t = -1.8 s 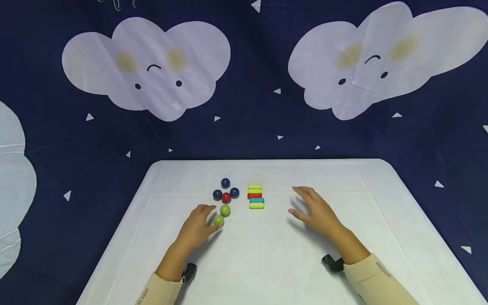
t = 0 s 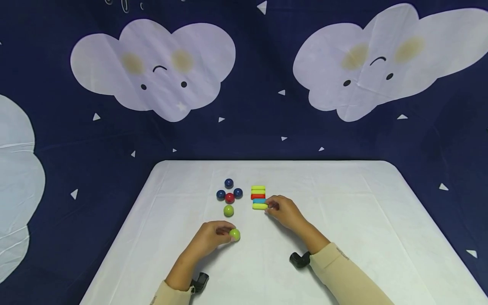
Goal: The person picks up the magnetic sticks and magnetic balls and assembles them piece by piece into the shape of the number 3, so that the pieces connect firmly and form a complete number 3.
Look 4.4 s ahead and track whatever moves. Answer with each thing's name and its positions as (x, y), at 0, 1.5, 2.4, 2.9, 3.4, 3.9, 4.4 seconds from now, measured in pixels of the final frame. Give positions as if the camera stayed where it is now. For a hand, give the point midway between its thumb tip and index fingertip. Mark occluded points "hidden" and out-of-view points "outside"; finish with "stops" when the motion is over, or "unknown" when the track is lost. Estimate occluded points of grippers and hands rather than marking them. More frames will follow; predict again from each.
green magnetic ball: (235, 235) (242, 238) stops
yellow magnetic stick: (260, 207) (257, 239) stops
left hand: (235, 235) (243, 238) stops
right hand: (266, 208) (265, 240) (264, 242) (261, 235) (250, 218) (238, 209) (231, 208)

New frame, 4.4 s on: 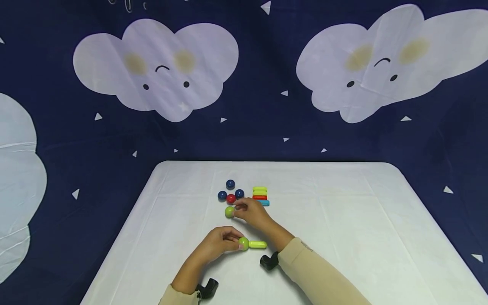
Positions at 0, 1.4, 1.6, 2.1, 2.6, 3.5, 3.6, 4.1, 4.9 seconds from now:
green magnetic ball: (230, 212) (249, 222) (255, 224) (268, 232) (278, 244) (273, 246) stops
right hand: (233, 210) (249, 222) (257, 224) (270, 233) (279, 244) (273, 245) (273, 245) (274, 243) (277, 218)

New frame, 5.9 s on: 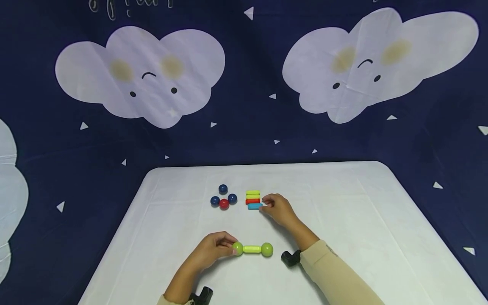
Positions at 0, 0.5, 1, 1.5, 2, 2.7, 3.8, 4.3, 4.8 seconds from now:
light blue magnetic stick: (255, 206) (255, 206) (259, 209) (266, 222) (267, 234) stops
left hand: (238, 247) (238, 248) (238, 247) (238, 247) (238, 247) (237, 249) (238, 249) (238, 249) (220, 224)
right hand: (262, 205) (261, 207) (266, 208) (268, 214) (266, 225) (267, 229) (269, 244) stops

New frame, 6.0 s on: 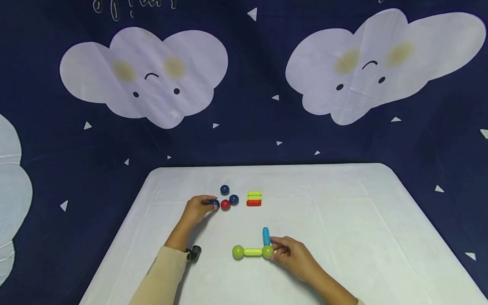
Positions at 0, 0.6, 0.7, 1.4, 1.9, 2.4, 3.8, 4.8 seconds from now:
dark blue magnetic ball: (215, 204) (220, 220) (223, 221) (243, 222) (256, 221) (265, 222) stops
left hand: (217, 204) (223, 219) (225, 221) (246, 222) (259, 221) (268, 222) (265, 221) (248, 205)

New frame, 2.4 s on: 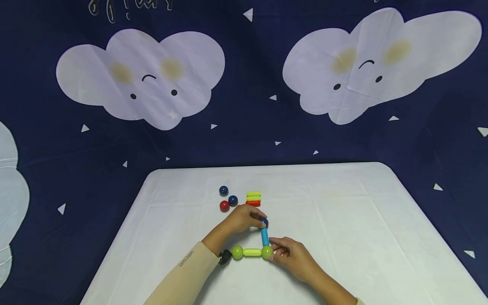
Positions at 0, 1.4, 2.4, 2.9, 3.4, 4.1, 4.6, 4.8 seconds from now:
red magnetic stick: (253, 203) (253, 203) (253, 203) (253, 204) (254, 204) (258, 209) (259, 212) (261, 212)
left hand: (267, 223) (264, 221) (247, 205) (247, 206) (249, 206) (253, 208) (256, 206) (260, 206)

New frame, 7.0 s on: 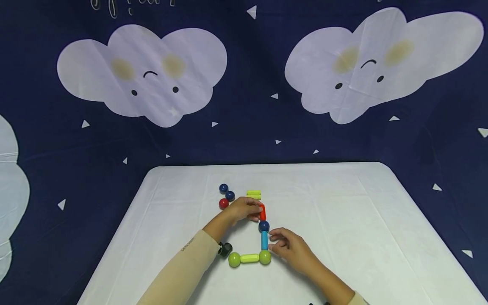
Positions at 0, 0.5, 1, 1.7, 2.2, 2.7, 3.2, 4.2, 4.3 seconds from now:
red magnetic ball: (223, 203) (223, 203) (223, 203) (223, 203) (224, 204) (240, 211) (253, 208) (261, 207) (261, 207)
left hand: (263, 208) (263, 211) (261, 210) (225, 195) (226, 204) (241, 210) (254, 207) (263, 206) (263, 206)
right hand: (269, 241) (266, 230) stops

